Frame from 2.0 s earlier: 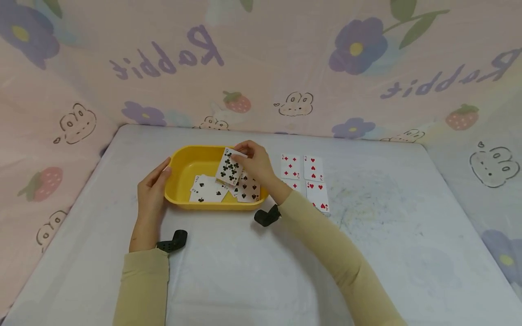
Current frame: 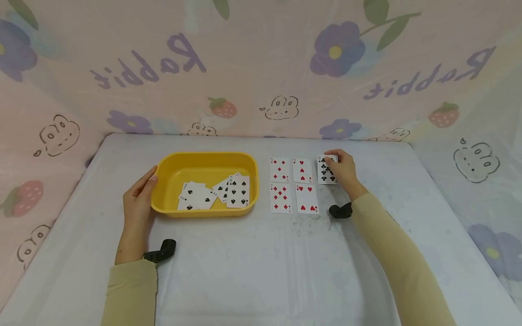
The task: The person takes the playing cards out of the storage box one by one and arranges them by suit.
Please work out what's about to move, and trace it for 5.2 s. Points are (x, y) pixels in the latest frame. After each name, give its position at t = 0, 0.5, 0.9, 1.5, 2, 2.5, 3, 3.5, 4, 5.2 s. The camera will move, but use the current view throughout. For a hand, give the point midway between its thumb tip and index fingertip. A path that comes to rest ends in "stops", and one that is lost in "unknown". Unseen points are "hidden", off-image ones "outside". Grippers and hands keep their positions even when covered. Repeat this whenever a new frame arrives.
two of clubs card: (199, 196) (199, 196) (199, 196) (199, 196) (199, 196) (199, 196) (195, 194) (195, 195) (197, 191) (252, 177)
right hand: (329, 155) (329, 160) (321, 151) (267, 146) (224, 155) (193, 175) (189, 190) (191, 196) (188, 180) (250, 159)

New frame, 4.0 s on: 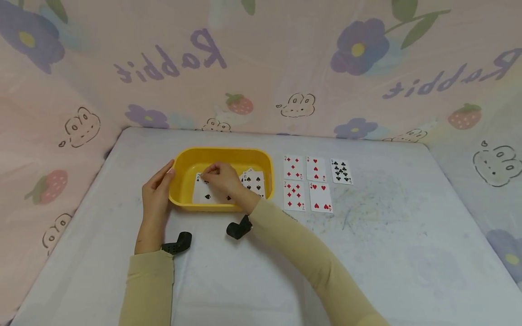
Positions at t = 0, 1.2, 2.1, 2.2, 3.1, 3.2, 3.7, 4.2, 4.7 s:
two of clubs card: (214, 187) (269, 174) (328, 182) (334, 185) (352, 198) stops
right hand: (204, 175) (266, 156) (324, 165) (330, 168) (345, 185) (345, 185) (347, 187) (331, 165) (274, 157)

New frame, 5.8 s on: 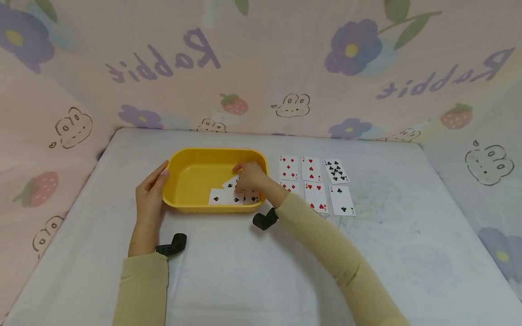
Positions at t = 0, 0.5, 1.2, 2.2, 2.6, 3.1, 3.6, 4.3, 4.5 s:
three of clubs card: hidden (230, 187) (236, 185) (253, 162) (277, 168) (303, 188) (328, 207) (351, 233) (353, 234)
right hand: (236, 183) (236, 189) (233, 188) (250, 142) (271, 147) (293, 168) (320, 190) (339, 220) (342, 222)

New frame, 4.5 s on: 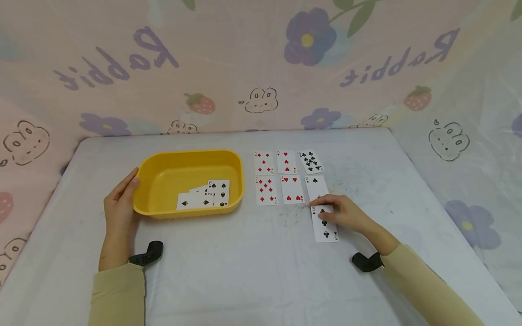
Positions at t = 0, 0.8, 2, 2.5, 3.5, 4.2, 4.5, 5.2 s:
six of spades card: (218, 193) (218, 193) (218, 193) (218, 193) (212, 194) (203, 189) (212, 183) (273, 164)
right hand: (317, 212) (311, 195) (223, 172) (203, 176) (208, 186) (204, 182) (214, 173) (276, 156)

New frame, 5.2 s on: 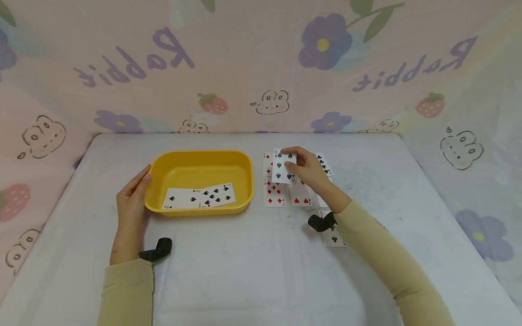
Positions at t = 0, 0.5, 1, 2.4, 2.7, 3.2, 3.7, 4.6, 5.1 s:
six of spades card: (284, 167) (321, 164) (342, 165) hidden (343, 166) stops
right hand: (286, 158) (325, 156) (346, 157) (329, 153) (305, 152) (267, 154) (229, 162) (208, 195) (213, 192)

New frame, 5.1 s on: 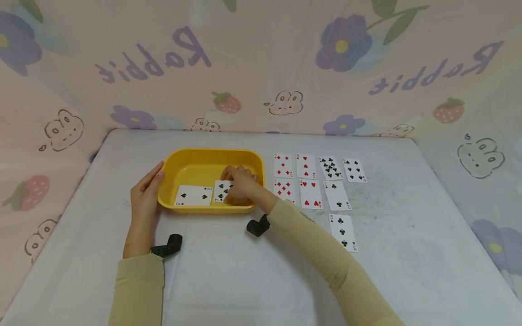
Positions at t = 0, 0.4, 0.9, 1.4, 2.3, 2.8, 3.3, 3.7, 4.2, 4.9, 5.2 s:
seven of spades card: (227, 191) (228, 184) (232, 168) (254, 164) (311, 179) (338, 184) (362, 188) (367, 197) (364, 200) stops
right hand: (224, 191) (226, 173) (237, 156) (261, 152) (318, 169) (347, 173) (372, 178) (375, 186) (371, 191) (345, 174) (322, 167)

